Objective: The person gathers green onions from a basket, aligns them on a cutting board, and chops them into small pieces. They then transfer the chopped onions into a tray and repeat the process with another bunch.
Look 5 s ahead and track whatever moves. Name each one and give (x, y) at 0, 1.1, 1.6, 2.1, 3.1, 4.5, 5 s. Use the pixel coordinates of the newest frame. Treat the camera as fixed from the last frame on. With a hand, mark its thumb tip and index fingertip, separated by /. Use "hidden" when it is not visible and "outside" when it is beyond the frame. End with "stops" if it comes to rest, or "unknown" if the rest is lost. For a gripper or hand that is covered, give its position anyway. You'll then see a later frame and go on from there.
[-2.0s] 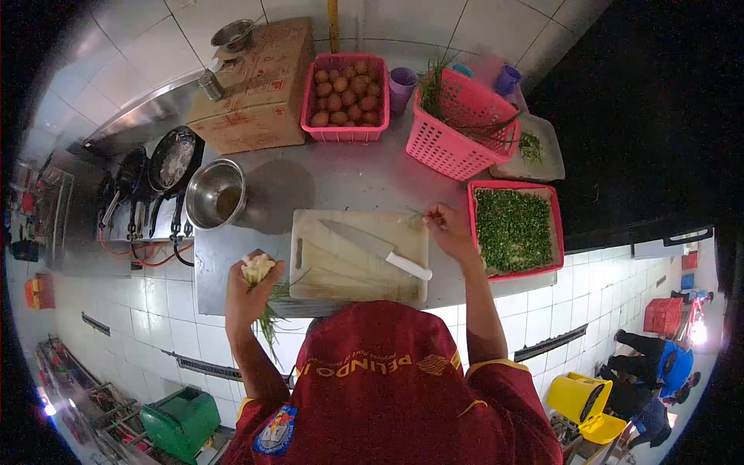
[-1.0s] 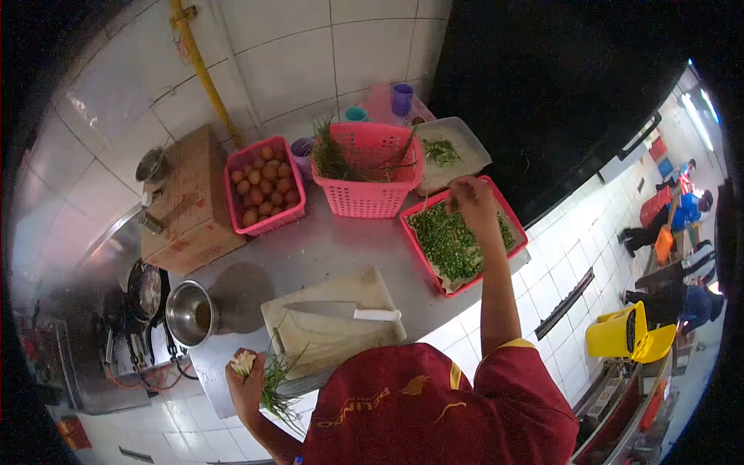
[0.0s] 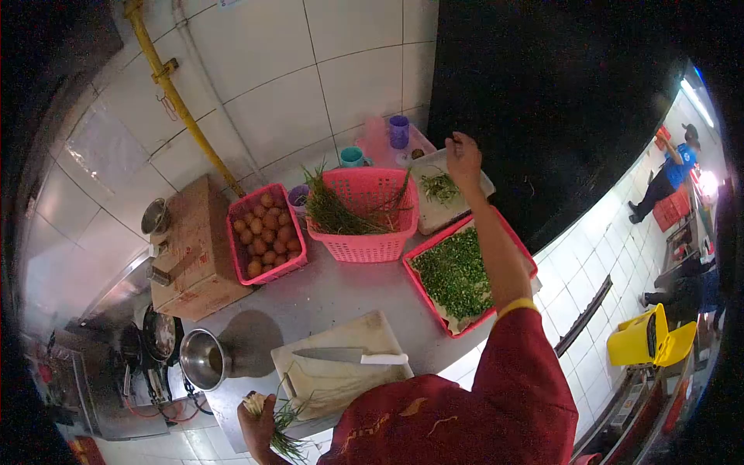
bunch of green onions: (273, 424) (280, 422) (311, 385) (325, 379) (319, 369) stops
white-handled kitchen knife: (351, 356) (410, 325) (410, 347) (410, 347) (410, 347) (413, 333) (394, 347)
left hand: (272, 398)/(267, 404) (318, 413)/(310, 396) (363, 390)/(364, 376) (316, 398)/(317, 387) (355, 364)/(361, 350) (365, 361)/(365, 351) (364, 360)/(366, 349)
right hand: (454, 141)/(455, 133) (426, 346)/(434, 329) (361, 377)/(360, 359) (375, 372)/(374, 361) (378, 355)/(374, 335) (428, 351)/(433, 340) (403, 365)/(409, 364)

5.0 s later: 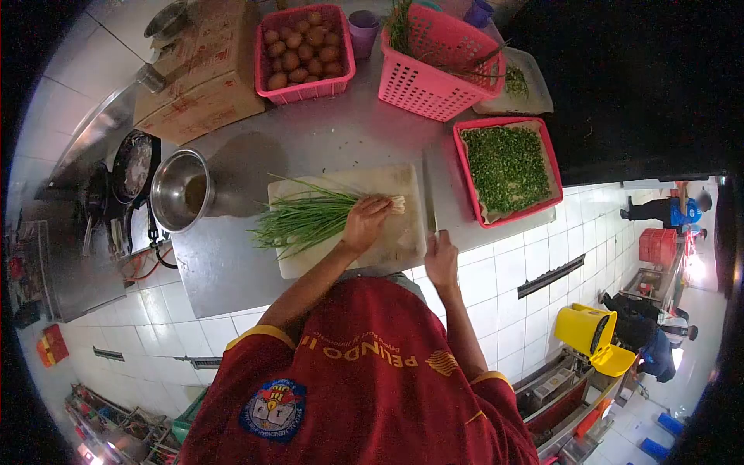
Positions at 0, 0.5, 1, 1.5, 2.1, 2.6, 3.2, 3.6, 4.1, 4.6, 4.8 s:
white-handled kitchen knife: (432, 209) (405, 212) (404, 217) (403, 219) (400, 209) (403, 204) (433, 181) (452, 199) stops
handful of white onion root ends: hidden hidden hidden hidden (407, 203) (407, 203) (407, 203) (397, 207) (396, 207) (418, 196) (493, 139)
right hand: (432, 234)/(436, 235) (408, 240)/(416, 240) (403, 248)/(414, 241) (402, 246)/(409, 248) (397, 233)/(405, 231) (403, 230)/(411, 228) (420, 206)/(423, 186) (407, 219)/(400, 200) (404, 223)/(401, 209) (422, 197)/(418, 192) (494, 143)/(490, 142)

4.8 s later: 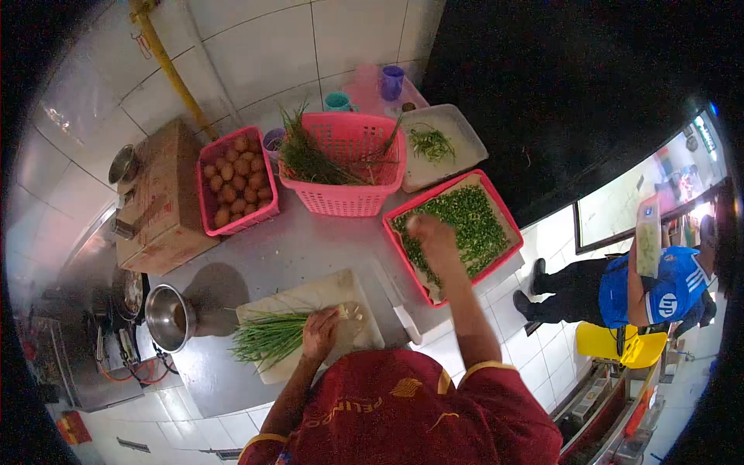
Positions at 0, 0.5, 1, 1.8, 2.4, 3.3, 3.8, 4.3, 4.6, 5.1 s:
handful of white onion root ends: (415, 226) (431, 138) (435, 135) (431, 142) (431, 142) (431, 142) (431, 142) hidden hidden hidden
right hand: (415, 230)/(411, 230) (426, 139)/(428, 134) (441, 133)/(434, 125) (363, 319)/(355, 306) (410, 211)/(413, 208) (357, 313)/(353, 303) (370, 273)/(372, 267) (422, 181)/(424, 177) (350, 325)/(336, 309) (347, 320)/(339, 306)

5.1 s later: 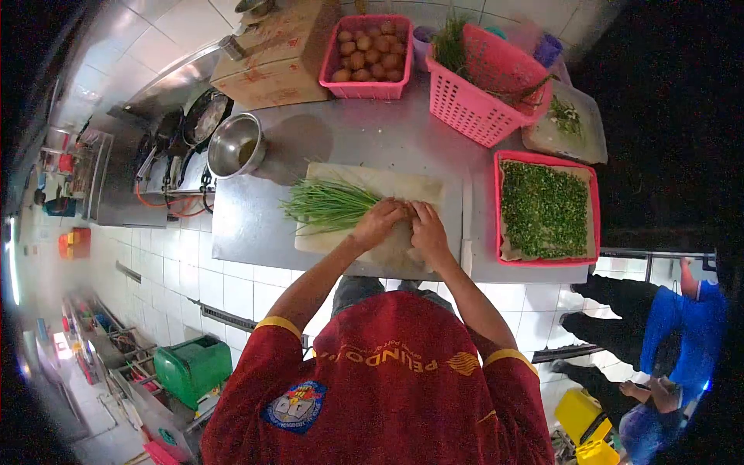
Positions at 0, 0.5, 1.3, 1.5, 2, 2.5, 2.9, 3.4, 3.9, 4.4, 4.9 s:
white-handled kitchen knife: (467, 228) (467, 228) (467, 228) (467, 228) (462, 222) (397, 215) (387, 218) (388, 220) (387, 223) (400, 208) (384, 217)
left hand: (396, 222)/(405, 209) (363, 214)/(379, 202) (401, 203)/(395, 198) stops
right hand: (414, 224)/(414, 207) (413, 225)/(411, 206) (414, 221)/(413, 211) (412, 222)/(411, 209) (461, 252)/(475, 245) (411, 243)/(422, 248) (404, 249)/(414, 257) (405, 257)/(415, 264) (396, 266)/(407, 273) (405, 240)/(415, 247) (397, 253)/(408, 262)

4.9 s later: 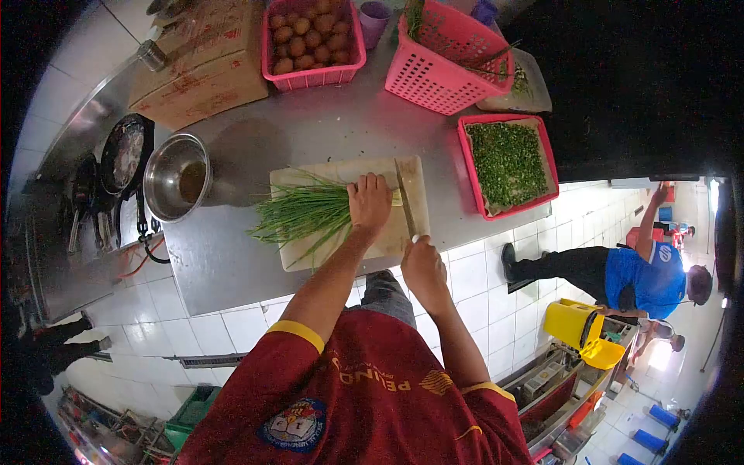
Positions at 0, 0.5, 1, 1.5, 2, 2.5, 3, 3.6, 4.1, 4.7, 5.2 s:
white-handled kitchen knife: (408, 214) (402, 197) (406, 210) (402, 217) (404, 198) (399, 203) (404, 213) (402, 199) (395, 199) (397, 213) (400, 212)
right hand: (411, 243)/(420, 247) (402, 224)/(409, 230) (408, 238)/(417, 245) (400, 250)/(410, 255) (407, 219)/(416, 223) (397, 231)/(407, 230) (403, 239)/(413, 245) (403, 224)/(413, 229) (393, 230)/(400, 232) (394, 243)/(403, 246) (399, 241)/(410, 243)

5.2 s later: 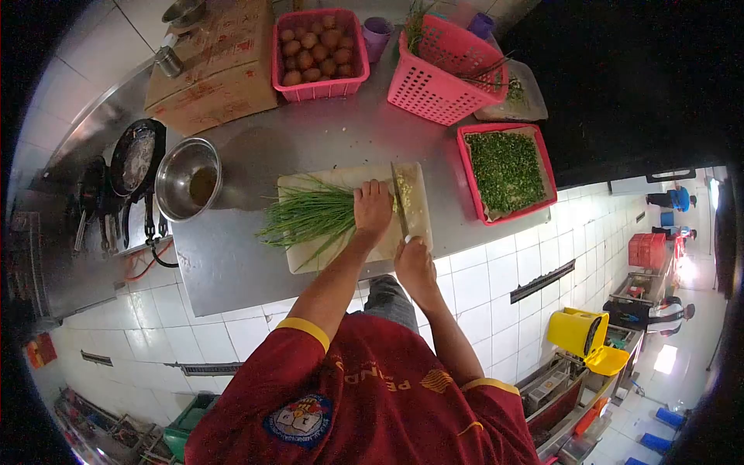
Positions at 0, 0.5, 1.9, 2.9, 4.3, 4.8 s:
white-handled kitchen knife: (402, 216) (399, 200) (398, 226) (395, 203) (390, 207) (421, 203)
right hand: (402, 243)/(412, 246) (399, 225)/(406, 230) (397, 255)/(407, 257) (394, 226)/(404, 234) (387, 236)/(396, 236) (424, 233)/(432, 231)

